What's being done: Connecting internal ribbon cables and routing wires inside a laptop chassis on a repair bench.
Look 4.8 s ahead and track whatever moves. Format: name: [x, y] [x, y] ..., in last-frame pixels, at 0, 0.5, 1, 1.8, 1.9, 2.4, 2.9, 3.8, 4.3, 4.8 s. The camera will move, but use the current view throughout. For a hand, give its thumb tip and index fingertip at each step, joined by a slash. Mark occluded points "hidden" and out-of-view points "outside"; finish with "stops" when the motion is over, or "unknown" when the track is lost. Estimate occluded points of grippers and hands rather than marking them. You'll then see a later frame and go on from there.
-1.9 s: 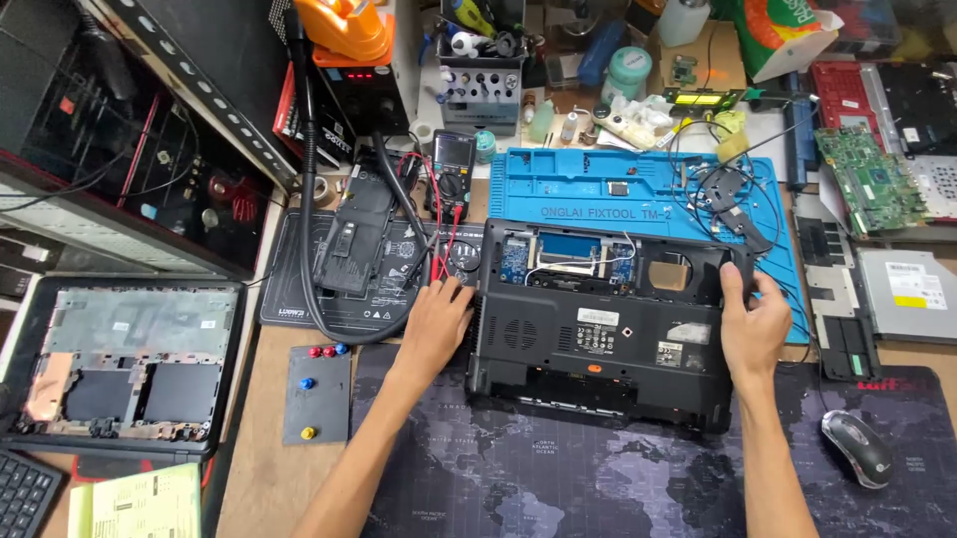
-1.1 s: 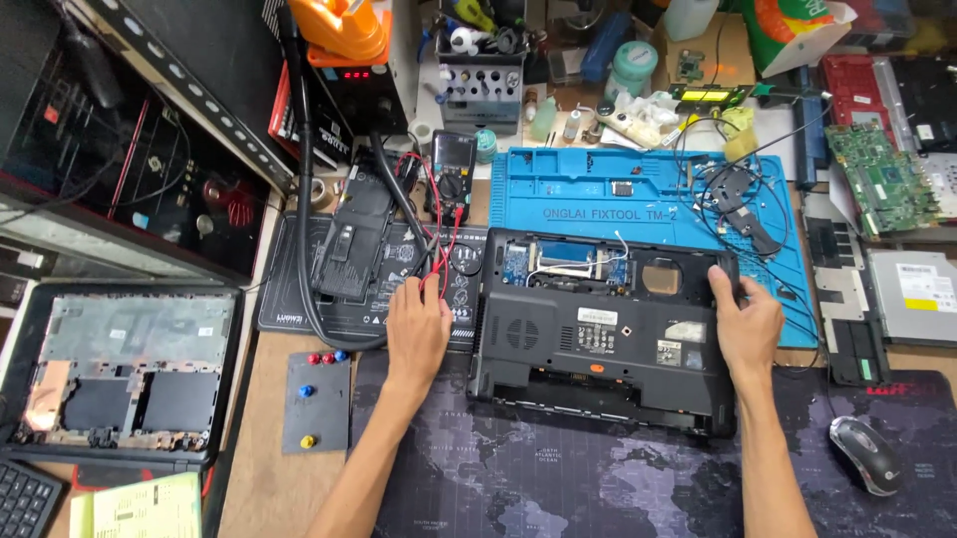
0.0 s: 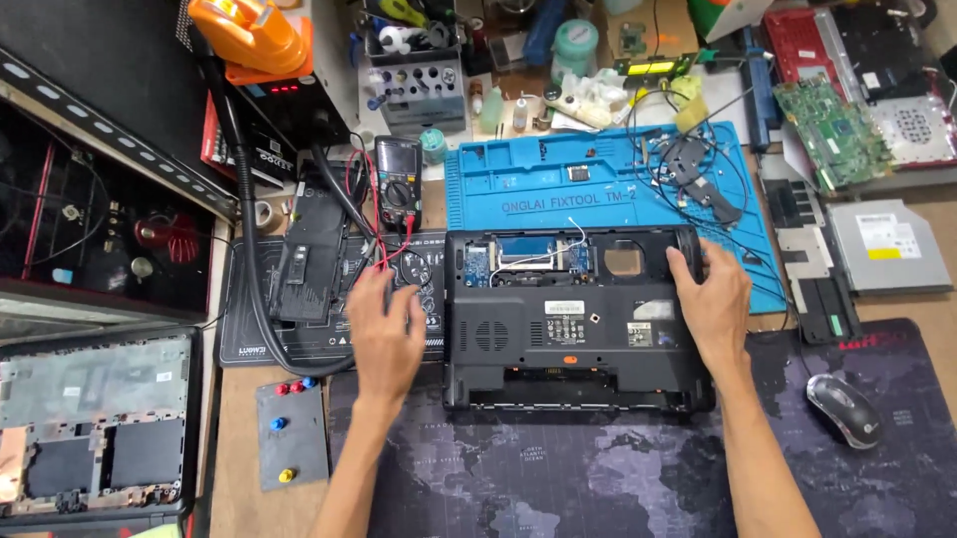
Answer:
thin white antenna wire: [549, 254] [549, 254] [549, 254] [525, 261] [524, 262] [540, 253] [542, 248] [529, 255] [527, 269] [540, 276]
left hand: [412, 299]/[415, 292] [491, 292]/[491, 277] stops
right hand: [674, 249]/[695, 243] [673, 251]/[697, 243] [625, 238]/[640, 212] [530, 267]/[525, 256] [530, 266]/[525, 257] [566, 233]/[568, 213] [561, 233]/[571, 206] [528, 260]/[523, 249] [514, 276]/[510, 272] [507, 280]/[503, 276]

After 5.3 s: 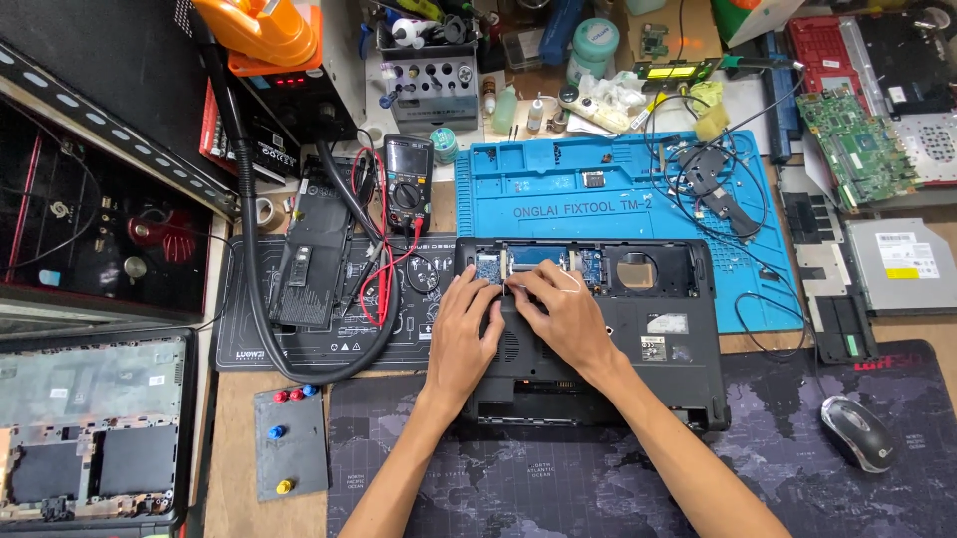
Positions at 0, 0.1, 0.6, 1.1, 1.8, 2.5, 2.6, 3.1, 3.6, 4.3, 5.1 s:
thin white antenna wire: [565, 282] [565, 281] [547, 274] [547, 278] [548, 274] [574, 273] [575, 273] [574, 274] [590, 278] stops
left hand: [499, 305]/[501, 290] [499, 305]/[501, 290] [497, 306]/[507, 285] [498, 304]/[520, 283] [497, 305]/[519, 284] [540, 305]/[552, 279] [541, 305]/[552, 280] [540, 311]/[554, 284] stops
right hand: [518, 291]/[509, 284] [518, 291]/[509, 286] [548, 280]/[541, 270] [540, 286]/[538, 285] [537, 274]/[539, 273] [591, 263]/[597, 238] [588, 262]/[600, 232] [587, 268]/[603, 231] [623, 254]/[618, 230] [590, 261]/[598, 267] [598, 267]/[607, 265]

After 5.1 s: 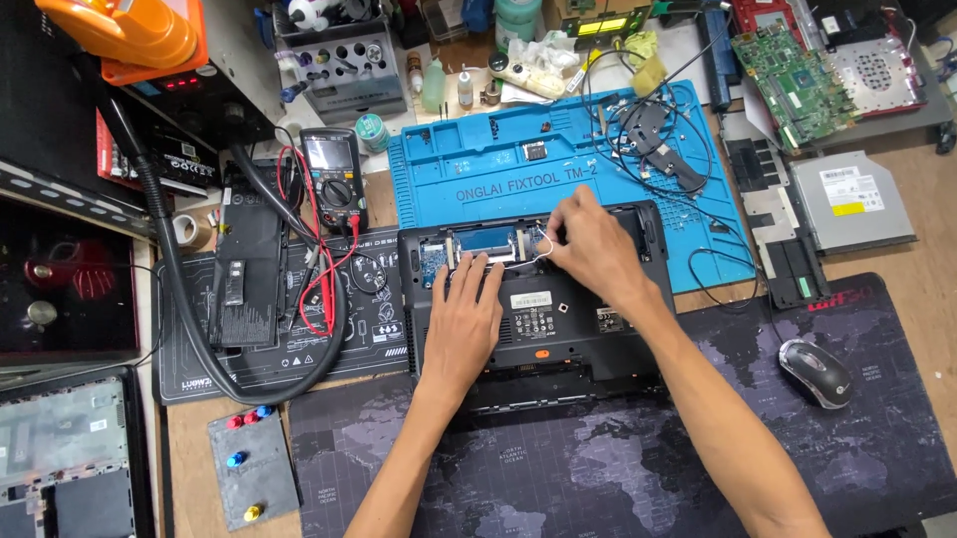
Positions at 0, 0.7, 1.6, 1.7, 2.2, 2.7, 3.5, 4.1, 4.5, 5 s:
small black square chip: [534, 149] [534, 149] [534, 149] [534, 149] [534, 149] [536, 150] [560, 146] [561, 152] hidden hidden
left hand: [491, 299]/[501, 267] [490, 296]/[501, 260] [467, 282]/[474, 261] [435, 275]/[441, 254] [401, 259]/[406, 236] stops
right hand: [545, 244]/[555, 241] [560, 242]/[547, 224] [562, 268]/[550, 242] [579, 264]/[568, 243] [579, 229]/[571, 218] [541, 153]/[545, 143] [559, 149]/[560, 135] [553, 148]/[555, 140] [559, 154]/[548, 149] [529, 154]/[546, 151]

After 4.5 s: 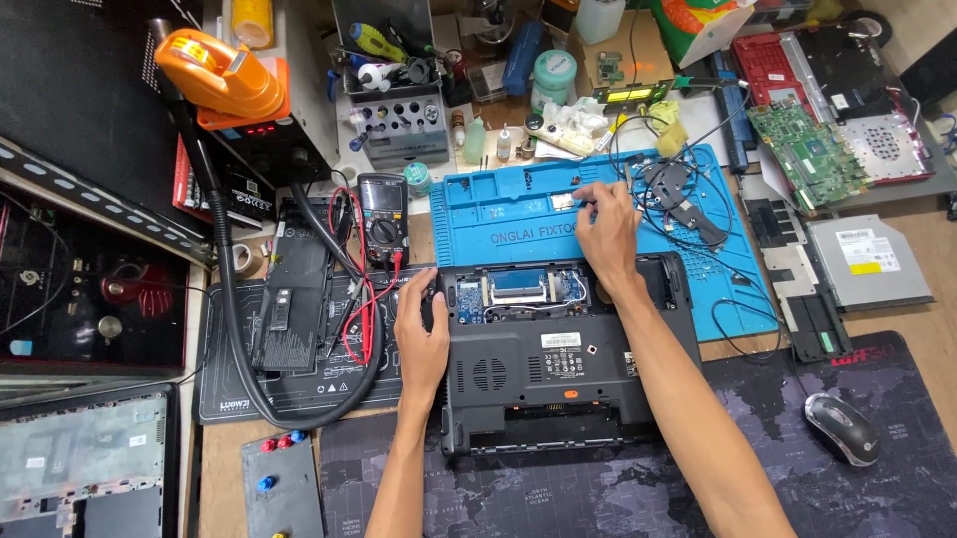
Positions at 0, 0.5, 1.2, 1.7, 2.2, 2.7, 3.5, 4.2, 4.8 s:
small wireless card with white label: [562, 200] [562, 201] [619, 257] [615, 275] [621, 271] [621, 271] [586, 277] [570, 281] [568, 282]
left hand: [437, 296]/[436, 270] [436, 295]/[437, 271] [445, 298]/[437, 263] [552, 278]/[560, 272] [554, 273]/[561, 274] [564, 274]/[571, 261] [544, 323]/[561, 314] stops
right hand: [586, 206]/[576, 201] [558, 205]/[573, 202] [617, 255]/[624, 244] [615, 276]/[616, 262] [623, 273]/[625, 259] [623, 272]/[625, 259] [593, 276]/[593, 259] [572, 280]/[574, 267] [575, 282]/[572, 269]

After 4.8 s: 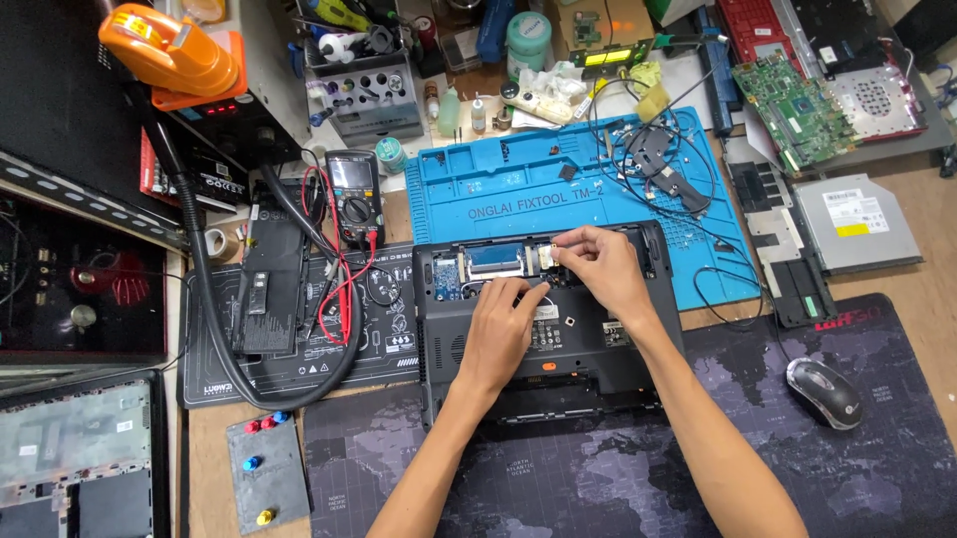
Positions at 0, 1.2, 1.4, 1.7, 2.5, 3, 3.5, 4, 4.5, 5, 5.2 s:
blue and black precision screwdriver: hidden hidden hidden hidden [308, 117] [345, 136] [370, 161] [614, 172] [632, 167] [646, 163] [655, 160]
left hand: [527, 303]/[545, 290] [530, 301]/[548, 287] [526, 291]/[538, 262] [412, 269]/[406, 237] [400, 267]/[402, 245] [406, 269]/[409, 250] [404, 269]/[413, 251] [412, 269]/[420, 254] [410, 268]/[419, 251] [419, 254]/[428, 240] [448, 215]/[456, 205]
right hand: [555, 256]/[553, 242] [553, 256]/[551, 245] [553, 254]/[549, 243] [541, 189]/[534, 185] [360, 160]/[302, 128] [366, 158]/[332, 138] [364, 170]/[355, 151] [611, 160]/[604, 155] [641, 142]/[638, 143] [656, 140]/[651, 144] [667, 140]/[661, 143]

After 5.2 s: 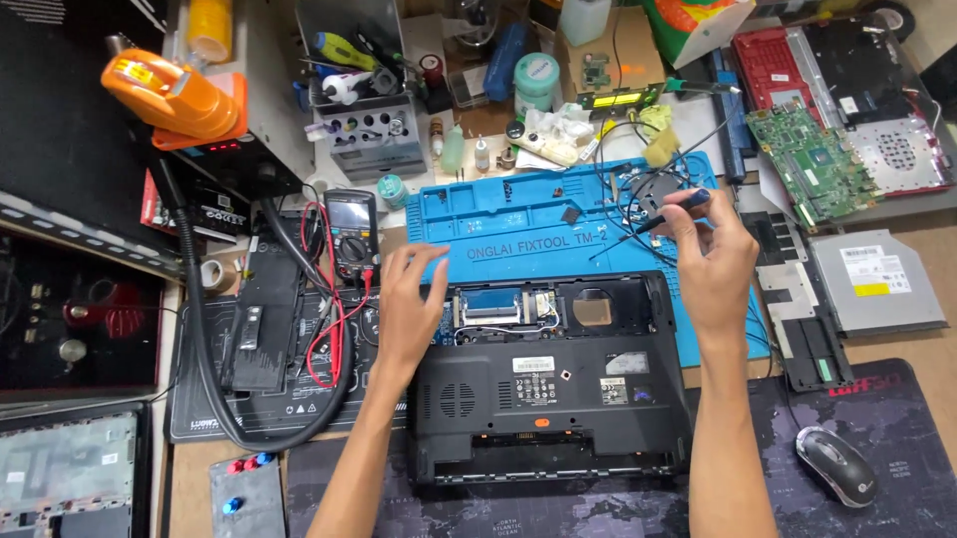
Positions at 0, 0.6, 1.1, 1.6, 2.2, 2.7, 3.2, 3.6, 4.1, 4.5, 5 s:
blue and black precision screwdriver: [658, 220] [654, 218] [658, 217] [656, 217] [655, 218] [647, 218] [576, 246] [569, 248] [575, 250] [581, 250] [587, 257]
left hand: [442, 262]/[451, 251] [489, 198]/[506, 187] [488, 197]/[511, 185] [501, 192]/[509, 182] [499, 187]/[508, 178] [479, 199]/[486, 215] [462, 261]/[470, 266] [458, 265]/[466, 268] stops
right hand: [671, 201]/[664, 202] [666, 200]/[659, 200] [673, 200]/[663, 197] [669, 199]/[661, 199] [669, 202]/[661, 200] [655, 211]/[662, 194] [586, 245]/[595, 230] [582, 248]/[588, 233] [588, 247]/[594, 235] [595, 245]/[608, 233] [599, 249]/[618, 243]

